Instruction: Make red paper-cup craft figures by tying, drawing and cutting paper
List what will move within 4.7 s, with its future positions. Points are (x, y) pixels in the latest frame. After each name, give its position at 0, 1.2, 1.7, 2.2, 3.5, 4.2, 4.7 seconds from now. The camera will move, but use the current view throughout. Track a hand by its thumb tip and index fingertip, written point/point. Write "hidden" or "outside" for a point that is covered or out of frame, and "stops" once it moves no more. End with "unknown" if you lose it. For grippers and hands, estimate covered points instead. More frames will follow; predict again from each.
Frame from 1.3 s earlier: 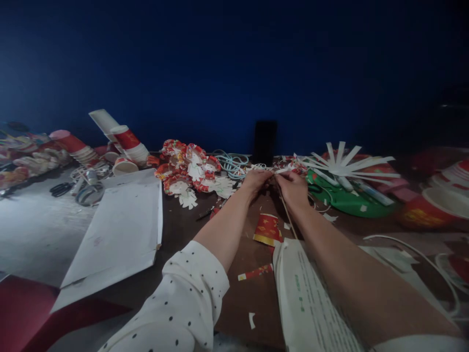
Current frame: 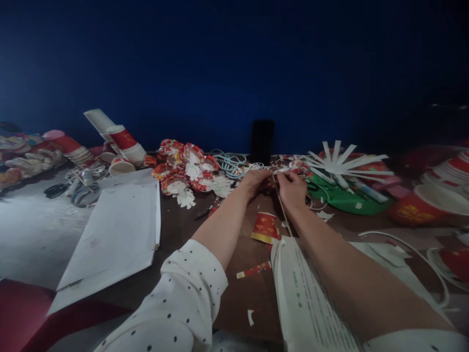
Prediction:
right hand: (279, 172)/(276, 175) (270, 176)/(268, 172) (272, 177)/(269, 171) (273, 177)/(269, 172) (273, 177)/(268, 174) stops

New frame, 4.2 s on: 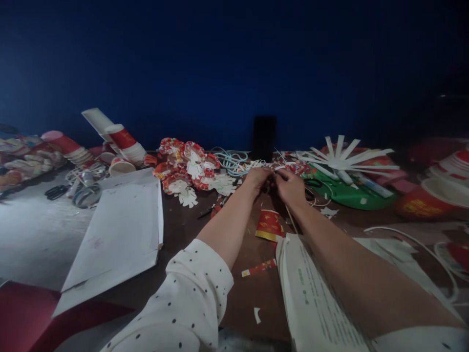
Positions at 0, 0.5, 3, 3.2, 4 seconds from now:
red and white paper craft figure: (290, 163) (287, 163) (278, 159) (279, 160) (287, 160)

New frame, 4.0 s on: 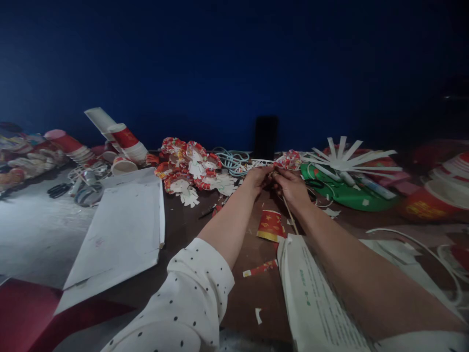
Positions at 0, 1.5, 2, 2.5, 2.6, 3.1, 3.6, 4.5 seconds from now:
red and white paper craft figure: (289, 160) (286, 160) (286, 160) (288, 162) (288, 161) (287, 162) (281, 166) (296, 170)
left hand: (274, 166)/(273, 169) (274, 165)/(273, 168) (274, 166)/(272, 170) (266, 151)/(265, 160) (262, 152)/(263, 160) (259, 159)/(259, 165) (258, 162)/(260, 166) (271, 166)/(272, 169)

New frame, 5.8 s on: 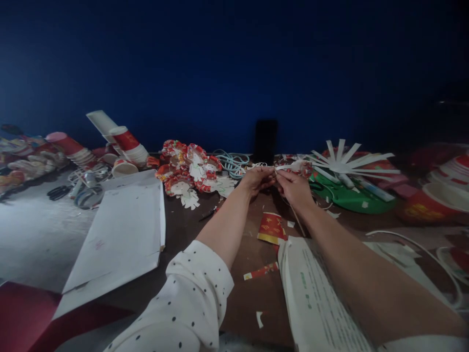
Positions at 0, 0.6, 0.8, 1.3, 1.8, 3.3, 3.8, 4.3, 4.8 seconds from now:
right hand: (276, 175)/(272, 171) (277, 178)/(272, 173) (279, 176)/(273, 174) (284, 172)/(279, 177) (282, 173)/(277, 179) (278, 178)/(271, 178) (276, 180)/(270, 180) (274, 177)/(268, 177) (278, 174)/(275, 170)

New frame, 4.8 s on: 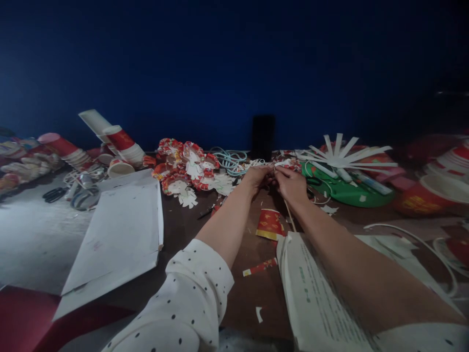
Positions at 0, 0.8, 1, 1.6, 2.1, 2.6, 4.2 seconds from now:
red and white paper craft figure: (288, 164) (290, 162) (289, 162) (293, 161) (292, 160) (291, 159) (266, 163)

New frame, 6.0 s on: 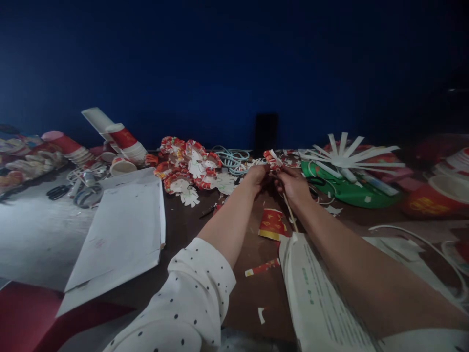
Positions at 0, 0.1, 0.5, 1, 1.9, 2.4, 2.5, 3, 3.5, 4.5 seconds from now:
red and white paper craft figure: (273, 159) (275, 158) (288, 159) (287, 158) (287, 155) (288, 155) (288, 155) (287, 154) (281, 151) (276, 166)

